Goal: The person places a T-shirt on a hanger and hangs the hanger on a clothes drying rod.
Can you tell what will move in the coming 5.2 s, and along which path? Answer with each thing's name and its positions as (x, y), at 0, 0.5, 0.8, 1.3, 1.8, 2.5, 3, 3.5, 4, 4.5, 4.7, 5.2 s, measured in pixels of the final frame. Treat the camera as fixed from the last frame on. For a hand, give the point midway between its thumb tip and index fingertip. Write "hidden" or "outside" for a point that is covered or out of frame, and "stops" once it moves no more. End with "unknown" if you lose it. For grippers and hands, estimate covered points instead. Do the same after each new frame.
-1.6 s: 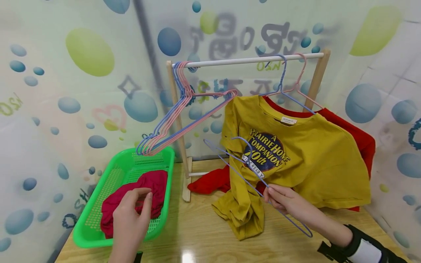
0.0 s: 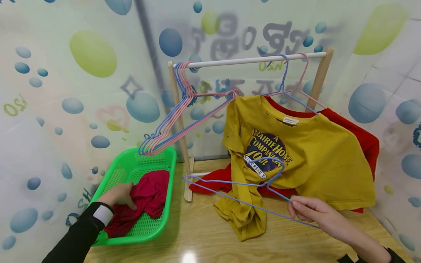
blue wire hanger: (266, 184) (270, 181) (275, 178) (289, 169) (316, 157) (330, 153) (321, 156) (315, 159) (312, 160) (310, 161) (310, 162) (316, 166)
crimson T-shirt: (139, 202) (137, 203) (134, 203) hidden (202, 174) (234, 187) (232, 202) (232, 203) (233, 206) (234, 205) (233, 204) (233, 198)
left hand: (141, 198) (143, 188) (150, 180) (164, 155) (207, 136) (234, 139) (230, 160) (223, 165) (230, 181) (224, 184) (223, 176) (208, 145)
right hand: (300, 210) (304, 209) (307, 207) (318, 201) (337, 193) (349, 191) (340, 192) (335, 195) (334, 195) (332, 195) (333, 196) (337, 199)

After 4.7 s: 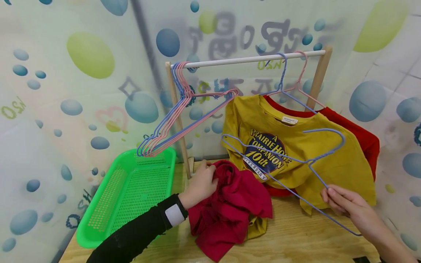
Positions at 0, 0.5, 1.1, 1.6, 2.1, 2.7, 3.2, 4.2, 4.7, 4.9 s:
blue wire hanger: (309, 162) (315, 166) (321, 167) (314, 170) (310, 170) (300, 171) (289, 173) (269, 176) (261, 176) (259, 176)
crimson T-shirt: (229, 206) (226, 201) (218, 199) (221, 202) (221, 203) (222, 207) (223, 210) stops
left hand: (222, 177) (206, 146) (204, 137) (207, 148) (209, 155) (212, 163) (218, 174) (225, 184) (228, 185) (229, 185)
right hand: (333, 196) (337, 199) (342, 201) (338, 203) (333, 203) (325, 201) (317, 201) (302, 199) (295, 198) (292, 197)

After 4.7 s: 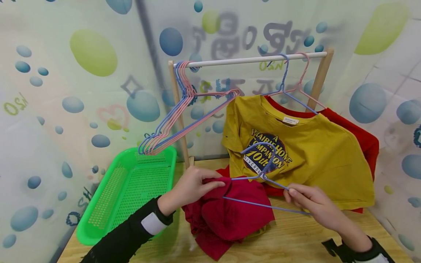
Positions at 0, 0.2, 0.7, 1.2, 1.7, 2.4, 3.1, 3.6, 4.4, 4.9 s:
blue wire hanger: (262, 175) (260, 175) (253, 178) (250, 179) (246, 178) (221, 147) (206, 142) (196, 141) (189, 146) (190, 154)
crimson T-shirt: (226, 210) (226, 210) (226, 212) (225, 214) (223, 213) (215, 205) (212, 202) (217, 199) (222, 193) (226, 192)
left hand: (229, 184) (230, 184) (234, 186) (237, 188) (237, 185) (215, 158) (204, 156) (198, 155) (192, 159) (191, 166)
right hand: (295, 197) (293, 196) (287, 198) (283, 200) (276, 196) (230, 222) (246, 198) (266, 178) (287, 167) (303, 162)

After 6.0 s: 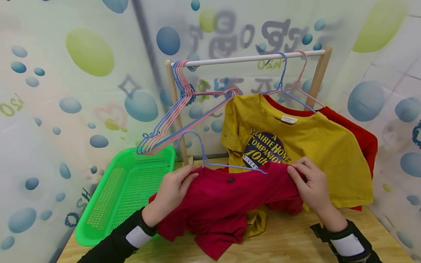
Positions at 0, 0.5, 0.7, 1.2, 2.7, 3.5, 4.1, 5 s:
blue wire hanger: (206, 164) (213, 166) (215, 166) (220, 166) (233, 171) (253, 171) (267, 164) (270, 163)
crimson T-shirt: (226, 197) (225, 201) (225, 202) (226, 203) (230, 205) (233, 206) stops
left hand: (204, 174) (211, 177) (213, 177) (218, 177) (230, 181) (232, 179) (188, 188) (204, 178)
right hand: (292, 170) (285, 171) (281, 172) (277, 173) (256, 177) (266, 178) (279, 173) (284, 171)

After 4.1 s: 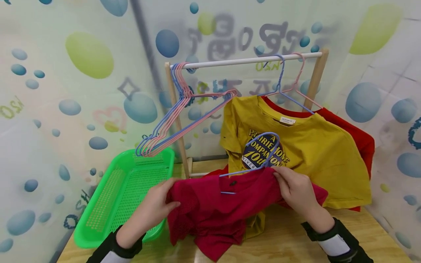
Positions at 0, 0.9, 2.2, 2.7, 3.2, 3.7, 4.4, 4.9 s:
blue wire hanger: (265, 165) (268, 164) (239, 164) (224, 156) (220, 156) (218, 156) (239, 166) (262, 156)
left hand: (187, 190) (204, 179) (202, 182) (189, 177) (186, 179) (184, 178) (199, 179) (184, 175)
right hand: (278, 173) (283, 171) (279, 178) (297, 178) (316, 170) (314, 181) (285, 184) (304, 180)

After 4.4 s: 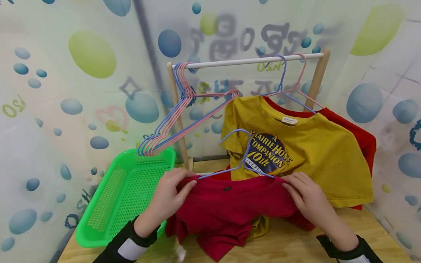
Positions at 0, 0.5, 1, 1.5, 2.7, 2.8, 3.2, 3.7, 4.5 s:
blue wire hanger: (241, 166) (264, 156) (268, 154) (271, 150) (276, 116) (275, 110) (276, 92) (276, 90) hidden
crimson T-shirt: (235, 206) (237, 199) (239, 196) (242, 191) (250, 171) (249, 168) (253, 154) (255, 152) hidden
left hand: (202, 179) (186, 175) (186, 172) (190, 180) (209, 191) stops
right hand: (287, 184) (306, 180) (309, 180) (312, 180) (315, 149) (313, 143) (312, 122) (312, 110) unknown

